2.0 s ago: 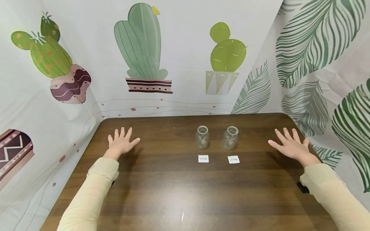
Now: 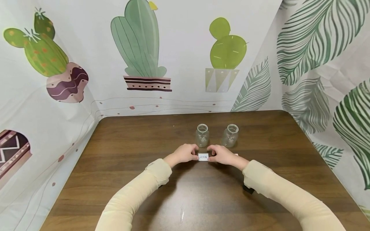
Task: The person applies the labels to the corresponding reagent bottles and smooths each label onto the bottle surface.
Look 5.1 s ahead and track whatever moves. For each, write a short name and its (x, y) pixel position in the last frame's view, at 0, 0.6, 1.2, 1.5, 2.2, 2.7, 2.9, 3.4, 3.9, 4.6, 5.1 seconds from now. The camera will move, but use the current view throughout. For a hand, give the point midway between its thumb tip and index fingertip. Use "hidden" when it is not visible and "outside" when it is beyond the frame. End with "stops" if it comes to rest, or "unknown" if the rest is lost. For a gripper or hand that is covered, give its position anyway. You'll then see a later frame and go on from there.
white printed label: (204, 157) (203, 156) (203, 156) (203, 156) (204, 151) (207, 147) (208, 149) (207, 149) (207, 151) (208, 154) (209, 154)
left hand: (199, 155) (199, 156) (199, 157) (199, 156) (199, 154) (202, 147) (203, 148) (202, 149) (203, 150) (205, 152) (206, 152)
right hand: (208, 155) (208, 157) (207, 156) (207, 157) (210, 153) (212, 150) (212, 152) (213, 148) stops

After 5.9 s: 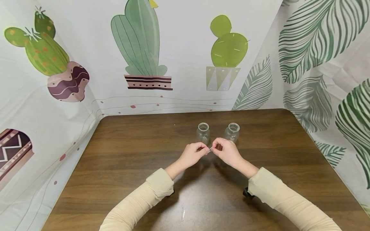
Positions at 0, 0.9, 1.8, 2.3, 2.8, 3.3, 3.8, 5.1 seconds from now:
left hand: (209, 151) (209, 153) (203, 153) (198, 151) (199, 158) (200, 152) (210, 152) (204, 148)

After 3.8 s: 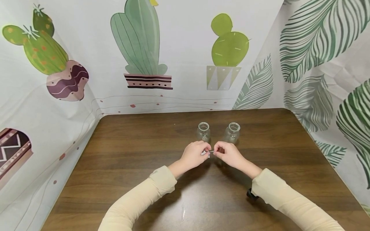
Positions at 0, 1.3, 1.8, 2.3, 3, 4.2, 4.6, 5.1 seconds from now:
white printed label: (210, 152) (207, 144) (206, 142) (205, 141) stops
left hand: (210, 152) (204, 148) (203, 144) (202, 143) (202, 142) (202, 133) stops
right hand: (216, 153) (213, 145) (211, 143) (210, 141) (210, 141) (207, 133) stops

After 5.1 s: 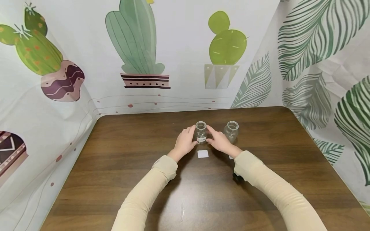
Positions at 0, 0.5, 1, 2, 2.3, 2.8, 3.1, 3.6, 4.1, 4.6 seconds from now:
left hand: (198, 134) (198, 133) (198, 132) (196, 136) (212, 151) (228, 154) (231, 155) stops
right hand: (206, 132) (205, 133) (206, 132) (218, 142) (232, 147) (238, 151) (238, 154) stops

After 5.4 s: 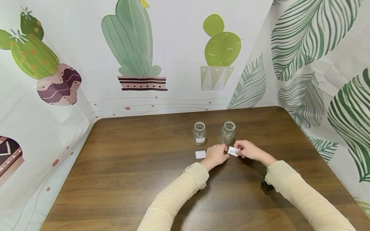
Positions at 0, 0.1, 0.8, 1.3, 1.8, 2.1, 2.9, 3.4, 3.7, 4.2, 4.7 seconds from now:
white printed label: (234, 151) (234, 151) (233, 145) (233, 145) (233, 148) (233, 148) (233, 145) (233, 145) (234, 145) (234, 145) (240, 141)
left hand: (229, 154) (229, 153) (232, 144) (232, 144) (233, 145) (232, 144) (232, 143) (232, 144) (231, 146) (227, 145) (226, 147)
right hand: (238, 153) (238, 153) (237, 142) (236, 142) (235, 143) (234, 142) (239, 144) (238, 145) (237, 145) (239, 146) (246, 144)

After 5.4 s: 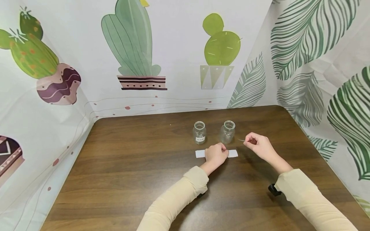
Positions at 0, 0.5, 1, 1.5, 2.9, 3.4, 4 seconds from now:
white printed label: (242, 141) (236, 144) (235, 146) (228, 141) (229, 139) stops
left hand: (228, 151) (235, 144) (235, 147) (226, 142) (226, 140) stops
right hand: (247, 143) (242, 147) (239, 147) (238, 141) (235, 139) stops

